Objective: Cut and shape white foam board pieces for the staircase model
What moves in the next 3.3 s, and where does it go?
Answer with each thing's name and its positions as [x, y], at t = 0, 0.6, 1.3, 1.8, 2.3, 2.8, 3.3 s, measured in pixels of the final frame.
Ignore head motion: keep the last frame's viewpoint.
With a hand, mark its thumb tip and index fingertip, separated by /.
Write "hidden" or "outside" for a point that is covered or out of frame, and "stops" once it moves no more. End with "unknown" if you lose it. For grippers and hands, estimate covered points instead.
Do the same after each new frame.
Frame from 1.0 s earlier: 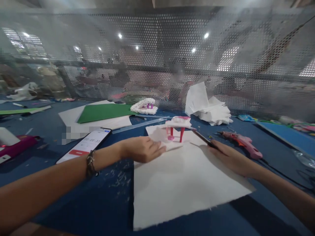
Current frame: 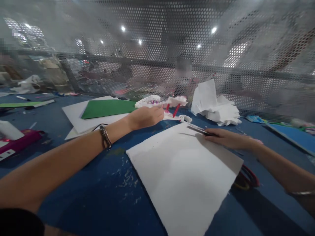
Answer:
white staircase model with pink flowers and red pillars: [171, 109] [165, 120] stops
large white foam board sheet: [185, 167] [215, 189] [184, 195] [181, 198] [178, 196] [175, 193] [175, 192]
thin metal craft knife: [203, 132] [207, 137] [171, 147] [167, 176] [165, 181] [167, 180] [173, 180]
left hand: [159, 116]/[158, 119] [155, 143]/[160, 139] [143, 203]/[157, 157] [144, 198]/[157, 154] stops
right hand: [203, 137]/[204, 142] [207, 140]/[208, 145] [176, 148]/[176, 150] [178, 176]/[181, 182] [188, 180]/[176, 182] [190, 180]/[176, 183] [197, 179]/[182, 183]

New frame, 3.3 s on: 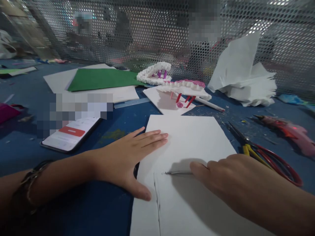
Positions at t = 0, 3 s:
large white foam board sheet: [187, 184] [197, 182]
thin metal craft knife: [186, 172] [226, 169]
left hand: [148, 194]/[167, 141] outside
right hand: [222, 177]/[199, 178] [249, 172]/[250, 179]

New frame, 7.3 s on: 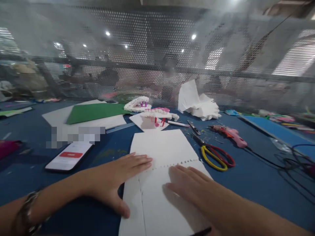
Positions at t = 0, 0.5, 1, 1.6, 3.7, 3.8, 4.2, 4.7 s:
large white foam board sheet: [162, 177] [163, 178] [164, 167] [167, 142] [159, 183] [159, 182] [158, 183] [158, 184]
left hand: [126, 222]/[151, 165] [128, 221]/[152, 164] [132, 201]/[155, 167] [134, 83]/[136, 89] [132, 143]/[131, 144] [132, 143]/[132, 145] [133, 144]/[132, 146] [134, 146]/[133, 146]
right hand: [195, 234]/[169, 182] outside/[170, 203] [186, 188]/[166, 181] [196, 101]/[187, 102] unknown

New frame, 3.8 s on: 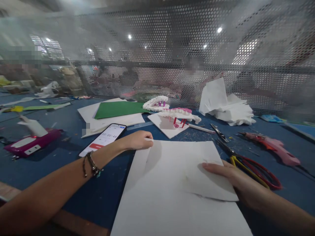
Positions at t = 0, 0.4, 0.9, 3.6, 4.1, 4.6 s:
large white foam board sheet: [180, 190] [179, 191] [179, 193] [173, 184] [167, 176] [173, 179]
thin metal craft knife: [219, 132] [219, 132] [219, 132] [223, 146] [217, 141] [210, 155]
left hand: [152, 144]/[151, 145] [153, 145]/[151, 146] [153, 147]/[152, 147] outside/[197, 220] [157, 229]/[175, 218] [137, 186]/[154, 205]
right hand: [198, 166]/[195, 163] [199, 166]/[197, 163] [201, 164]/[200, 162] [232, 150]/[231, 155] [226, 147]/[219, 148] [220, 158]/[210, 158]

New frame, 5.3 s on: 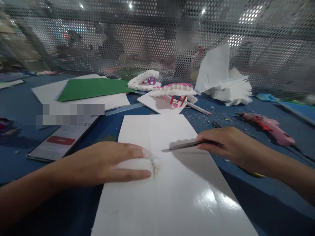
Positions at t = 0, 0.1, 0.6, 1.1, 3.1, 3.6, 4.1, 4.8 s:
thin metal craft knife: [192, 144] [190, 145] [195, 151] [192, 152] [211, 156] [216, 157] [220, 158] hidden
left hand: [133, 168]/[150, 170] [133, 175]/[149, 166] [132, 175]/[151, 179] [127, 176]/[146, 171] unknown
right hand: [197, 145]/[197, 149] [195, 145]/[203, 150] [198, 152]/[205, 156] [199, 152]/[204, 156] [246, 154]/[234, 163] [244, 154]/[239, 166] [257, 158]/[247, 167] unknown

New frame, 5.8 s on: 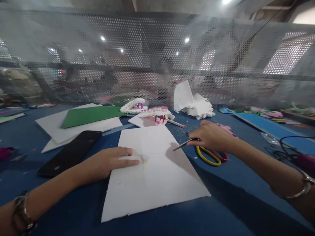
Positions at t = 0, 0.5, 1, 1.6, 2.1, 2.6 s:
thin metal craft knife: [185, 144] [161, 118] [178, 125] [184, 123] [186, 126] [188, 130]
left hand: [122, 166]/[137, 163] [123, 164]/[139, 162] [122, 165]/[138, 161] [121, 165]/[138, 161] [121, 160]/[137, 156] [116, 171]/[143, 170]
right hand: [187, 144]/[198, 144] [166, 117]/[174, 120] [185, 127]/[194, 134] [187, 131]/[177, 127] [178, 136]/[170, 130] [178, 161]/[171, 150]

